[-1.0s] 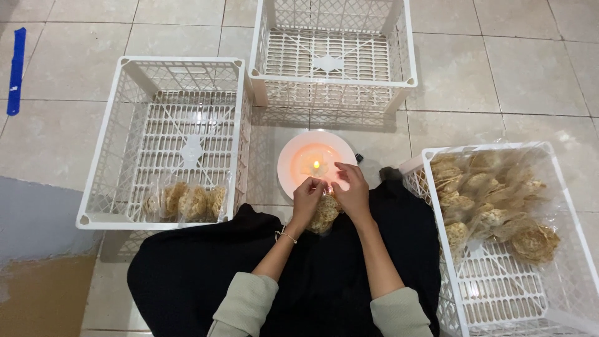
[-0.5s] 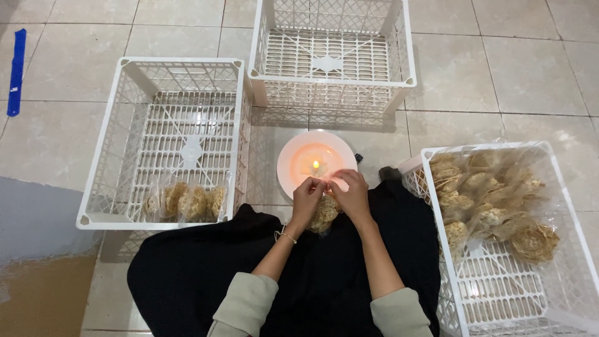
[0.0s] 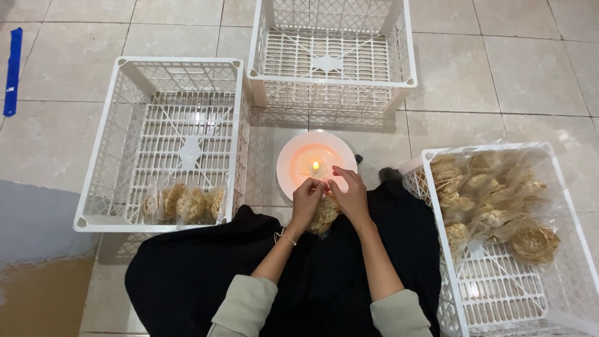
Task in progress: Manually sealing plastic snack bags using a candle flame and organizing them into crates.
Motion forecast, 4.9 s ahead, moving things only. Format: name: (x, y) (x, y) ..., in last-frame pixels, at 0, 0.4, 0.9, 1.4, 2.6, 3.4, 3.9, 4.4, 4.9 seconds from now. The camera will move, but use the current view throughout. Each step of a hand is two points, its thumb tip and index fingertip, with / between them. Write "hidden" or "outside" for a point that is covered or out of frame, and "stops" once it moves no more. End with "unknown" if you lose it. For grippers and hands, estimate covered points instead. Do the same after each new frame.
clear plastic bag of round crackers: (324, 213) (324, 213) (324, 214) (324, 214) (324, 212) (315, 203) stops
left hand: (326, 182)/(327, 188) (327, 184)/(328, 188) (327, 183)/(327, 186) (326, 185)/(327, 187) (328, 182)/(327, 186) (304, 174)/(308, 178) (305, 178)/(307, 178) (301, 174)/(303, 177) (302, 174)/(305, 178)

